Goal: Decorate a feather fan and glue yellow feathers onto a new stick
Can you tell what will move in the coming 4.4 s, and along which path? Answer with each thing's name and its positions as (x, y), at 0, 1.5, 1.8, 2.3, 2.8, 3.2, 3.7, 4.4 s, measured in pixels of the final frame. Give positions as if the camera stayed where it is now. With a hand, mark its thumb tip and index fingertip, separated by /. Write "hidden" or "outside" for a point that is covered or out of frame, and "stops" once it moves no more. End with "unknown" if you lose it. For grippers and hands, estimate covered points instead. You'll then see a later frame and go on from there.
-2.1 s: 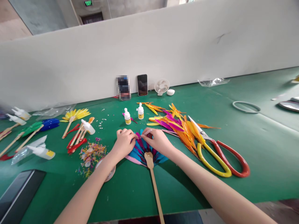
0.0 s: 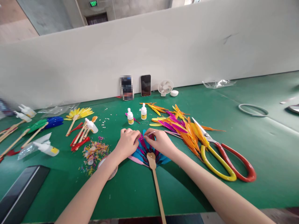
blue and magenta feather fan: (151, 156) (151, 156) (151, 156) (151, 156) (151, 156) (151, 156) (152, 157) (133, 144)
pink tweezers: (150, 134) (151, 133) (153, 130) (180, 117) (179, 117) (175, 118) (177, 117) (171, 119)
left hand: (136, 138)/(140, 139) (135, 140)/(139, 140) (135, 139)/(139, 140) (128, 138)/(130, 138) (147, 196)/(152, 202) (168, 197)/(158, 196) (153, 188)/(153, 195) (137, 172)/(136, 188)
right hand: (145, 136)/(145, 139) (147, 135)/(145, 136) (148, 132)/(147, 132) (172, 116)/(170, 119) (175, 116)/(171, 120) (170, 116)/(166, 120) (173, 118)/(169, 121) (166, 122)/(165, 124)

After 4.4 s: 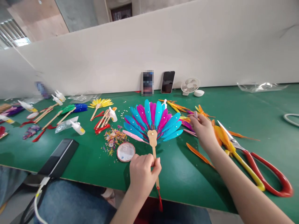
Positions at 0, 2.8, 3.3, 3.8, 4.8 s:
blue and magenta feather fan: (152, 133) (164, 141) stops
pink tweezers: (195, 115) (175, 157) (177, 140) (149, 144) (147, 149)
right hand: (190, 117)/(188, 119) (169, 158)/(177, 164) (172, 136)/(170, 149) (149, 136)/(146, 145) (145, 141)/(144, 152)

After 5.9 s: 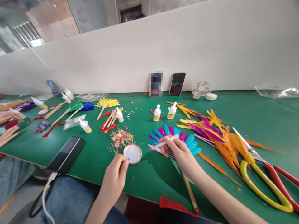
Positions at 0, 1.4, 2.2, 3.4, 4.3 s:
pink tweezers: (164, 142) (159, 153) (160, 154) (162, 146) (163, 148)
small round dish with a red rim: (132, 154) (140, 156) (139, 155) (137, 155) hidden
left hand: (127, 159)/(127, 168) (142, 163)/(138, 149) (142, 162)/(138, 149) (139, 162)/(135, 149) (143, 149)/(147, 157)
right hand: (163, 137)/(159, 144) (152, 153)/(147, 156) (152, 154)/(147, 157) (157, 146)/(156, 153) (157, 148)/(154, 151)

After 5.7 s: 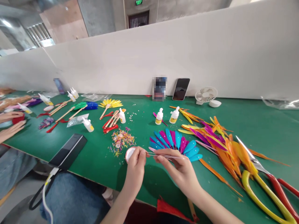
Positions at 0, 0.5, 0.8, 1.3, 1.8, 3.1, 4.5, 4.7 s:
pink tweezers: (164, 156) (162, 157) (161, 155) (160, 149) (163, 151) (168, 159) (167, 162) (168, 157)
left hand: (146, 147)/(147, 159) (145, 148)/(146, 158) (143, 147)/(146, 156) (144, 145)/(145, 154) (145, 144)/(147, 153) (149, 146)/(148, 154) (150, 149)/(146, 160) (149, 149)/(148, 159)
right hand: (157, 156)/(152, 154) (155, 156)/(151, 155) (155, 155)/(149, 153) (155, 151)/(151, 149) (156, 153)/(153, 150) (160, 158)/(152, 156) (160, 160)/(153, 159) (162, 156)/(155, 157)

